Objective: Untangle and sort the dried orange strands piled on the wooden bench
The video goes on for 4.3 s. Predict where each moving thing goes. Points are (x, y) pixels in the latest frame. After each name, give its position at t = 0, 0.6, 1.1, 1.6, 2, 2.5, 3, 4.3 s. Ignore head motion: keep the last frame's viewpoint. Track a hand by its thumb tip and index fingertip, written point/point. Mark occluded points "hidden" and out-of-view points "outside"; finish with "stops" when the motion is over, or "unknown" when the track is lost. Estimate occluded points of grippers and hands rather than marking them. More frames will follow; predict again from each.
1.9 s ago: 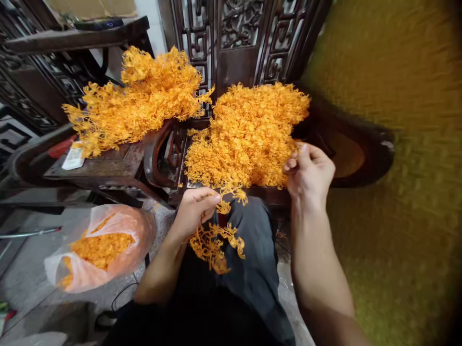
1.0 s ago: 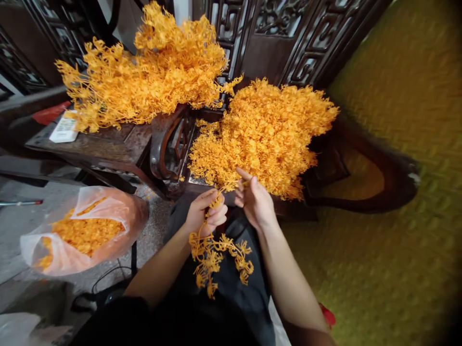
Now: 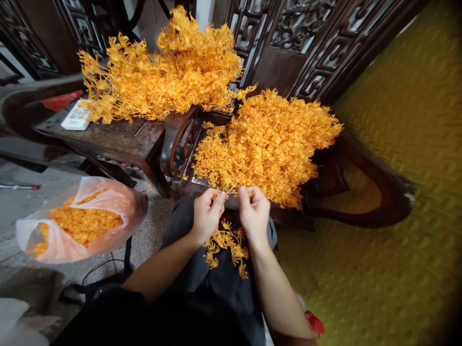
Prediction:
orange branching sprig: (226, 235) (220, 247) (226, 226) (227, 226) (225, 228) (227, 227) (226, 222) (230, 211)
left hand: (225, 193)/(226, 202) (222, 192)/(221, 202) (226, 184)/(227, 174) (228, 187)/(217, 184) (225, 189)/(225, 187) (227, 189)/(221, 187) (225, 189)/(224, 185) (235, 193)/(231, 193)
right hand: (244, 185)/(243, 195) (269, 173)/(269, 178) (249, 152)/(253, 156) unknown

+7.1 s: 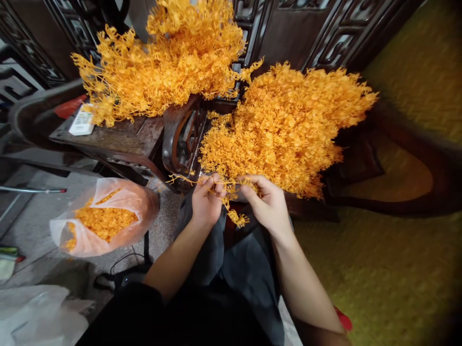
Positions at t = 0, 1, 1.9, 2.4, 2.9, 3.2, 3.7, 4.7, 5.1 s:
orange branching sprig: (224, 192) (227, 191) (240, 198) (222, 188) (218, 190) (226, 191) (226, 194) (212, 187) (217, 195)
handful of orange florets: hidden hidden hidden hidden hidden hidden hidden (362, 241) (303, 206)
left hand: (217, 180)/(206, 185) (211, 173)/(203, 181) (245, 187)/(243, 181) (224, 171)/(221, 180) (219, 171)/(214, 181) (222, 171)/(216, 181) (227, 173)/(224, 182) (218, 167)/(212, 181) (219, 168)/(212, 181)

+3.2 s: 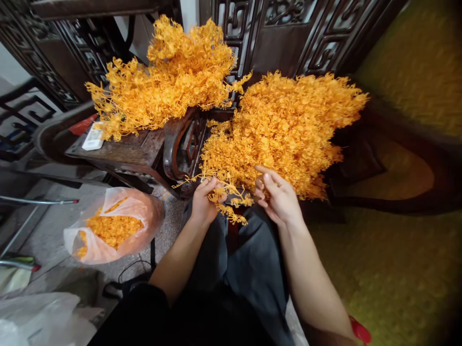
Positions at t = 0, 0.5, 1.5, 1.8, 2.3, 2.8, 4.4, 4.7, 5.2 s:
orange branching sprig: (224, 196) (224, 198) (211, 193) (216, 200) (216, 196) (215, 198) (225, 196) stops
handful of orange florets: hidden hidden (354, 239) (297, 208) (284, 205) (273, 202) (292, 210) (285, 213) (274, 218)
left hand: (219, 177)/(214, 187) (224, 179)/(222, 187) (215, 174)/(211, 187) (216, 174)/(210, 187) (211, 173)/(208, 187) (207, 171)/(204, 185) (227, 178)/(228, 180) (226, 182)/(229, 183) (217, 175)/(224, 177)
right hand: (260, 174)/(255, 174) (229, 199)/(230, 203) (316, 209)/(318, 204) (278, 200)/(280, 198) (251, 184)/(258, 196) (273, 184)/(271, 186) (266, 197)/(263, 182) (223, 204)/(224, 186) (233, 208)/(239, 213)

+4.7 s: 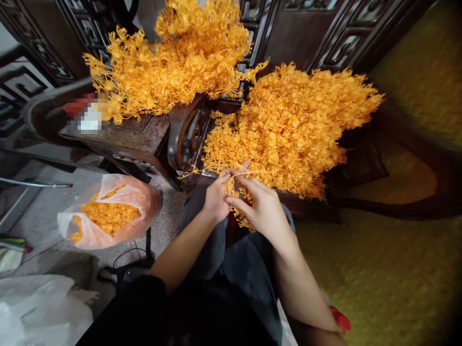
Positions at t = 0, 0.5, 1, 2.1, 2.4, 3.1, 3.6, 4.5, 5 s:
orange branching sprig: (232, 187) (231, 188) (229, 192) (220, 190) (221, 194) (221, 178) (219, 175) (218, 179) (210, 174)
handful of orange florets: (295, 209) (282, 213) (271, 217) (307, 238) (271, 218) (244, 217) (239, 222) (244, 229) (265, 255)
left hand: (232, 174)/(236, 176) (222, 167)/(230, 169) (224, 164)/(231, 167) (214, 155)/(220, 167) (220, 156)/(228, 168) (227, 167)/(233, 177) (227, 163)/(231, 175) (226, 156)/(230, 170) (210, 151)/(216, 163)
right hand: (229, 197)/(231, 178) (239, 201)/(244, 207) (254, 207)/(252, 192) (290, 230)/(302, 241) (257, 210)/(252, 197) (235, 212)/(237, 213) (230, 215)/(224, 212) (239, 210)/(231, 206) (252, 253)/(249, 244)

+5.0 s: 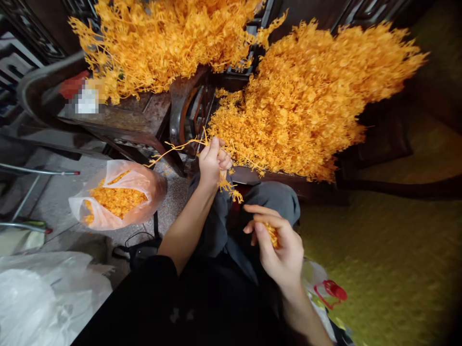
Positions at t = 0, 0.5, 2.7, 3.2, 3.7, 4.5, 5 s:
orange branching sprig: (215, 157) (205, 150) hidden hidden hidden hidden hidden
handful of orange florets: (271, 235) (227, 271) hidden hidden hidden hidden hidden
tangled bundle of orange stems: (167, 44) (167, 44) (167, 44) outside (163, 20) (148, 31) outside
right hand: (258, 233)/(255, 224) (210, 262)/(203, 268) unknown

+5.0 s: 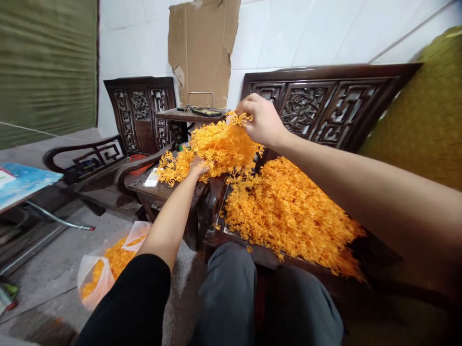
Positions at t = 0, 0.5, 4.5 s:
tangled bundle of orange stems: (213, 152) (211, 155) (243, 160)
orange branching sprig: (238, 121) (242, 129) (337, 260)
right hand: (245, 117)/(238, 119) (239, 128)/(238, 129) (383, 225)/(364, 217)

